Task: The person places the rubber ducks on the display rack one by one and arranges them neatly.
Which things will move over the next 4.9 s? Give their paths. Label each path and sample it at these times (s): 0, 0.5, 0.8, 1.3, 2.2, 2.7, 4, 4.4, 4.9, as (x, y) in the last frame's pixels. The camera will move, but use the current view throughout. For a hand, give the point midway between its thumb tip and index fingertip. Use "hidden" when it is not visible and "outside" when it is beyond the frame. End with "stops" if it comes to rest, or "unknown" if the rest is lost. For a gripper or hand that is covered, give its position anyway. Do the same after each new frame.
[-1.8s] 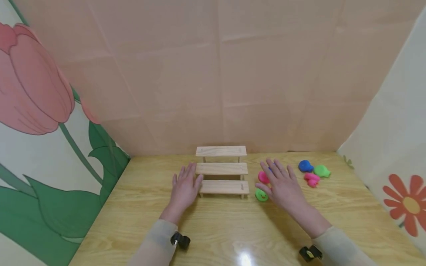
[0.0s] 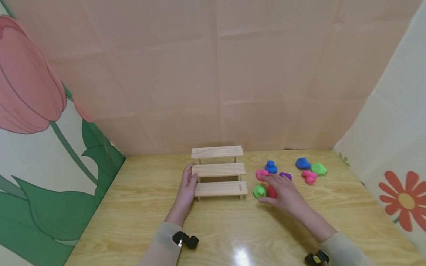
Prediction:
green rubber duck: (260, 192) (260, 192) (260, 192) (260, 193) (257, 184) (249, 176) (220, 157) (214, 154) (205, 153)
right hand: (268, 188) (267, 189) (267, 191) (267, 193) (265, 184) (257, 176) (227, 157) (221, 153) (213, 153)

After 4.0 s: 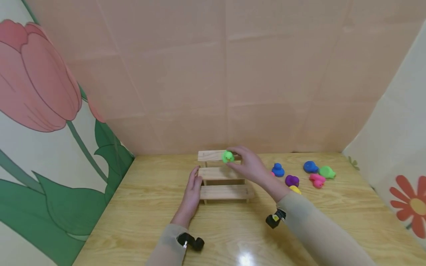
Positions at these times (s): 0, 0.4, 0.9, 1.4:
green rubber duck: (228, 157) (221, 155) (213, 154) (211, 153)
right hand: (234, 158) (228, 154) (220, 154) (218, 153)

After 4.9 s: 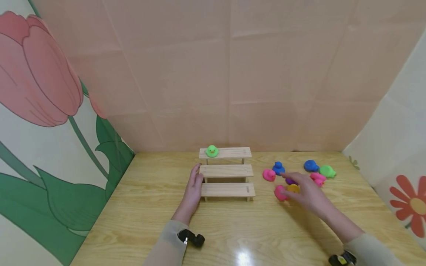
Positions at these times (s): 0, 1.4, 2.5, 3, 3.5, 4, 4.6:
pink rubber duck: (281, 193) (282, 193) (282, 192) (281, 182) (277, 172) (273, 167) (262, 161)
right hand: (289, 182) (290, 192) (288, 191) (286, 181) (283, 172) (276, 167) (265, 161)

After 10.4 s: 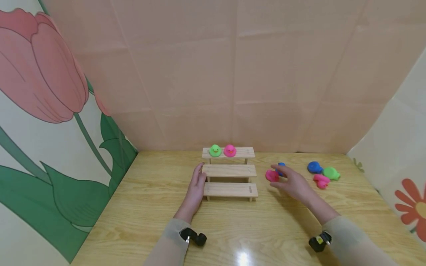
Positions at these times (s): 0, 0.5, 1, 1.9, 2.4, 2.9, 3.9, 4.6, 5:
pink rubber duck: (272, 176) (272, 178) (273, 178) (273, 176) (270, 166) (262, 159) (247, 151) stops
right hand: (279, 174) (279, 177) (278, 177) (278, 175) (276, 166) (267, 159) (253, 150) stops

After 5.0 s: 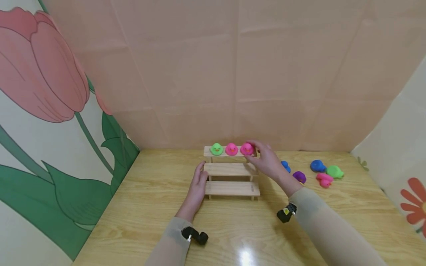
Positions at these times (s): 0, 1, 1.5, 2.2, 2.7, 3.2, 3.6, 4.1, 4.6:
right hand: (254, 149) (268, 157) (282, 165) (297, 175) (302, 185) (302, 188) stops

